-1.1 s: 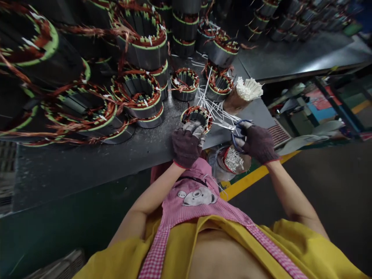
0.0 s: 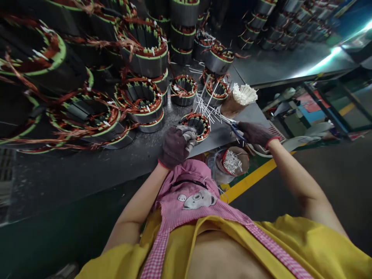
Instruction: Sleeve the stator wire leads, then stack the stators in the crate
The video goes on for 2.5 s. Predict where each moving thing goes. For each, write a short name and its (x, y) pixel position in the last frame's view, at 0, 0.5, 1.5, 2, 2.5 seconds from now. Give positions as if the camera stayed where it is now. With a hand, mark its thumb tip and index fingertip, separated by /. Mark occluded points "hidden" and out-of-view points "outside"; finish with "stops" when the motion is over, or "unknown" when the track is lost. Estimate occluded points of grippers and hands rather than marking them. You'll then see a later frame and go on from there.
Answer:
dark-handled scissors: (235, 128) (227, 125) hidden hidden (217, 121)
left hand: (193, 139)/(195, 139) (191, 136)/(192, 135) (111, 174)/(117, 165) unknown
right hand: (235, 133)/(232, 130) (227, 127)/(227, 123) unknown

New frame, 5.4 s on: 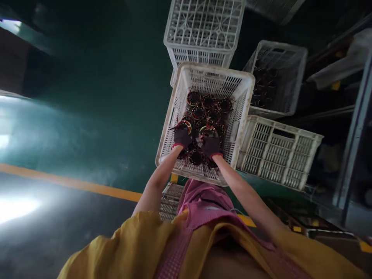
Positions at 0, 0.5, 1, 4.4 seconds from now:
right hand: (199, 143)/(202, 140) (211, 157)/(209, 157) (313, 201)/(308, 197) (225, 134)/(232, 132)

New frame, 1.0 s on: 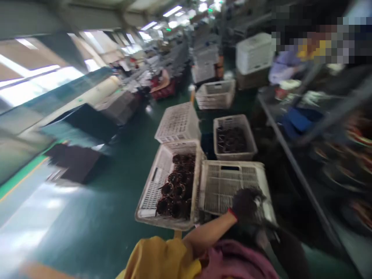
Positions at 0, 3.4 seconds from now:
left hand: (258, 197)/(262, 198) (182, 197)/(184, 196)
right hand: (266, 229)/(259, 224) (183, 178)/(190, 175)

